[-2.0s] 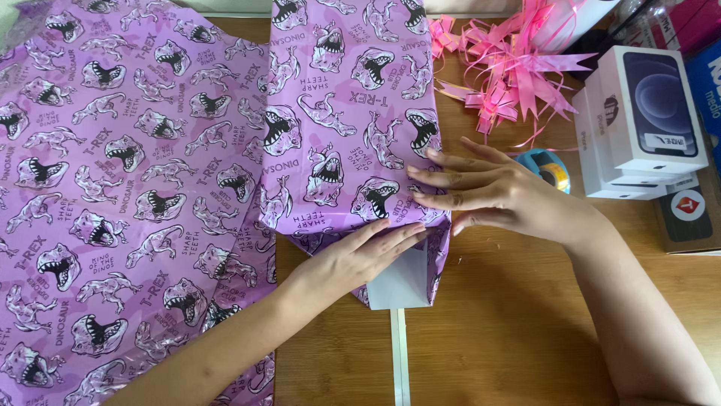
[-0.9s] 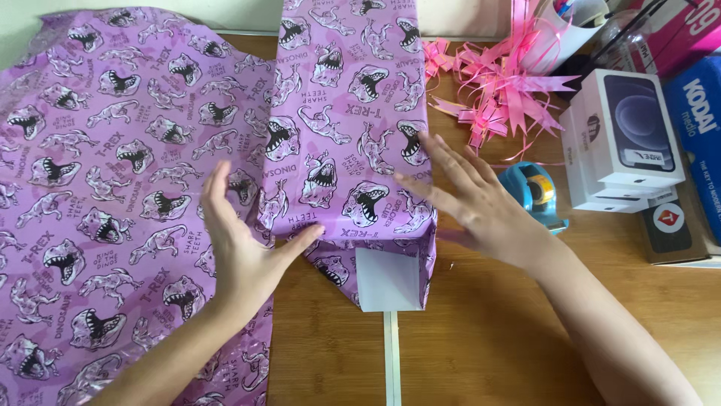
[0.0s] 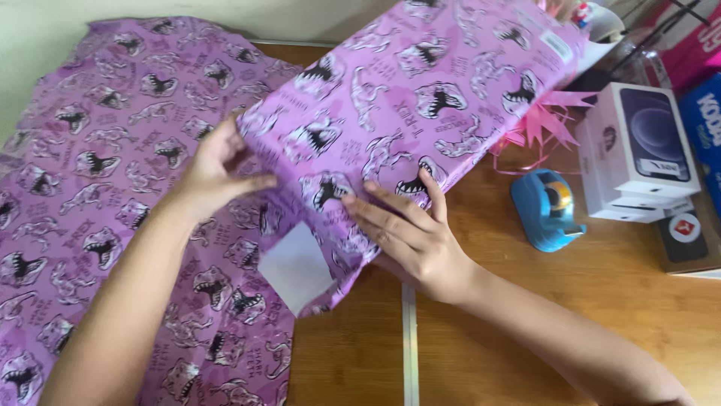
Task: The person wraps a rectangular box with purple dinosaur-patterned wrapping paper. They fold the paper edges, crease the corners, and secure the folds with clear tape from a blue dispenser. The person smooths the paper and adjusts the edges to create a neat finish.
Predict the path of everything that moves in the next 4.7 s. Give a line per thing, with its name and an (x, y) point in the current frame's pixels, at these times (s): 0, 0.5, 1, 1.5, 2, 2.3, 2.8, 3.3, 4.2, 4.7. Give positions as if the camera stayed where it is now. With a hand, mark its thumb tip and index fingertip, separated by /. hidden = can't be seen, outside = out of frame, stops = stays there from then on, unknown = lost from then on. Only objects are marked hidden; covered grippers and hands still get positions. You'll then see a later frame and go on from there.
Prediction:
box wrapped in purple dinosaur paper: (411, 122) (396, 109) (381, 97) stops
left hand: (278, 178)/(270, 126) (279, 172)/(262, 104) (335, 248)/(308, 234) (315, 229)/(312, 220) (318, 230)/(313, 222) (319, 252)/(305, 231) (312, 242)/(310, 231) (308, 222)/(304, 212) (305, 214)/(303, 205) (306, 214)/(303, 203)
right hand: (371, 249)/(355, 217) (349, 233)/(323, 194) (329, 236)/(316, 218) (315, 235)/(286, 175) (310, 220)/(297, 194) (310, 226)/(300, 199) (306, 216)/(299, 198) (310, 213)/(289, 195) (309, 206)/(291, 180) (318, 211)/(292, 183)

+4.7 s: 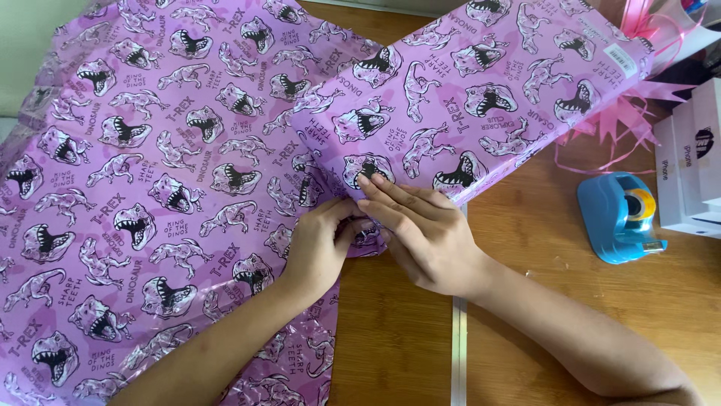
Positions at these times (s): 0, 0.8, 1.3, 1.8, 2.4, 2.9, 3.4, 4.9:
box wrapped in purple dinosaur paper: (471, 100) (459, 103) (460, 104) (459, 104) (458, 104) (458, 106) (451, 105) (449, 105)
left hand: (363, 223)/(361, 210) (361, 252)/(363, 249) (362, 218)/(366, 172) (351, 175)/(396, 205) (383, 230)/(389, 223) (423, 253)/(451, 250) (438, 291)/(406, 274) (403, 283)/(422, 265)
right hand: (389, 228)/(369, 200) (403, 251)/(399, 215) (461, 264)/(447, 222) (454, 259)/(431, 230) (474, 274)/(470, 214) (472, 272)/(454, 211) (457, 250)/(449, 213) (439, 242)/(447, 218)

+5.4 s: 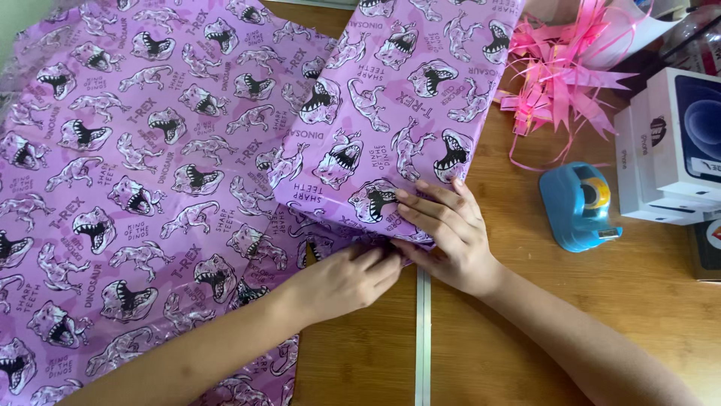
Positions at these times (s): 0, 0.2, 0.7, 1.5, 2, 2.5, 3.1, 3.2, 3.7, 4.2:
box wrapped in purple dinosaur paper: (402, 98) (401, 100) (402, 100) (416, 91) stops
left hand: (372, 278)/(388, 261) (336, 265)/(372, 245) (351, 262)/(367, 254) (392, 221)/(388, 182) (395, 222)/(415, 209) (400, 233)/(422, 217) (401, 230)/(422, 218) (400, 230)/(423, 218) (399, 228)/(422, 220) (392, 248)/(406, 241)
right hand: (396, 237)/(401, 209) (396, 236)/(412, 208) (392, 244)/(401, 245) (454, 239)/(465, 217) (494, 213)/(507, 168) (500, 214)/(482, 186) (465, 219)/(482, 185) (469, 232)/(482, 186) (463, 225)/(485, 188) (477, 223)/(451, 236)

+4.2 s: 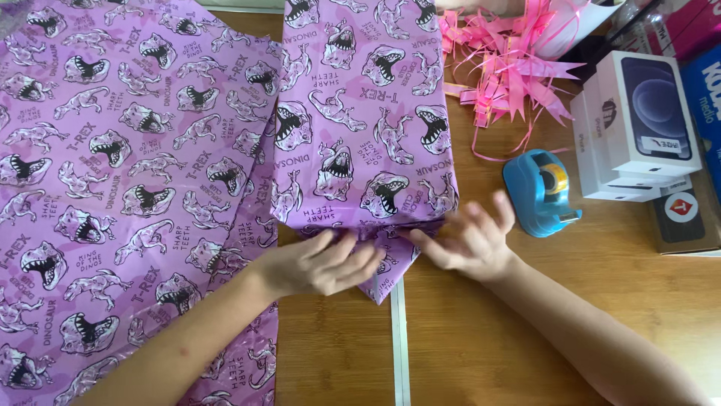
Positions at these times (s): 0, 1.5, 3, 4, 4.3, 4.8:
left hand: (358, 251)/(370, 243) (346, 297)/(370, 269) (360, 325)/(378, 294) (369, 223)/(366, 171) (370, 228)/(360, 174) (331, 220)/(336, 182)
right hand: (439, 218)/(412, 234) (402, 323)/(381, 253) (403, 332)/(378, 255) (409, 308)/(396, 261) (440, 235)/(446, 222) (438, 220)/(424, 193)

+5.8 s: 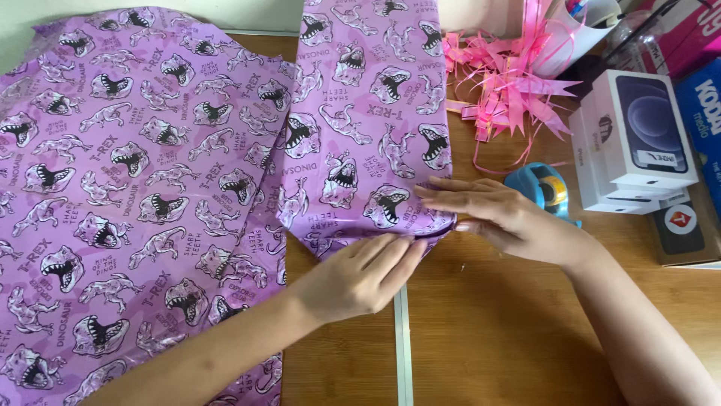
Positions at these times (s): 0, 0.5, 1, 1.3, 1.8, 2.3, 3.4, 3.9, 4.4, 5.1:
left hand: (398, 261)/(409, 243) (413, 243)/(418, 229) (391, 251)/(376, 255) (401, 276)/(372, 259) (401, 248)/(380, 252) (378, 238)/(377, 240) (384, 271)/(364, 244) (383, 261)/(370, 245) (370, 246)/(362, 245) (379, 310)/(385, 271)
right hand: (465, 229)/(427, 205) (446, 226)/(455, 219) (447, 227)/(445, 196) (446, 245)/(424, 210) (436, 234)/(426, 211) (414, 238)/(422, 209) (396, 232)/(424, 204) (396, 230)/(423, 204) (394, 237)/(422, 207) (388, 235)/(421, 201)

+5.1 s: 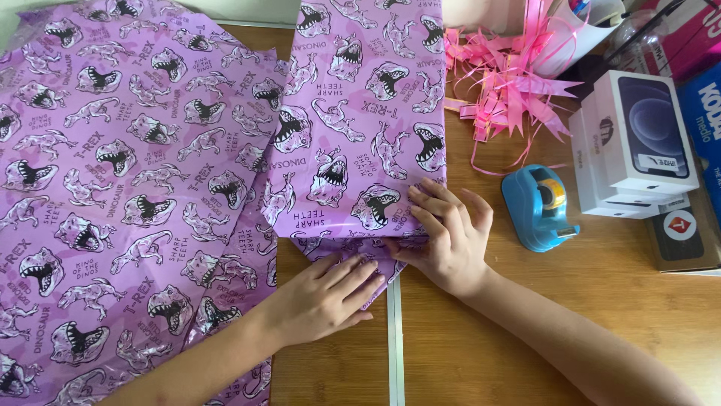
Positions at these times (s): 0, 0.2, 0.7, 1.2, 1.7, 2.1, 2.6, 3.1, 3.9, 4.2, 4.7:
left hand: (372, 317)/(379, 277) (370, 320)/(375, 276) (349, 240)/(343, 199) (356, 230)/(346, 196) (342, 226)/(354, 208) (308, 288)/(323, 265) (318, 276)/(330, 251) (326, 285)/(357, 252) (340, 303)/(360, 253) (346, 346)/(384, 303) (341, 353)/(376, 305)
right hand: (382, 241)/(415, 207) (380, 241)/(418, 206) (375, 242)/(406, 215) (381, 246)/(368, 240) (369, 319)/(360, 258) (370, 335)/(361, 254) (363, 339)/(363, 257) (382, 351)/(363, 265) (407, 370)/(386, 272) (408, 369)/(384, 271) (402, 385)/(373, 287)

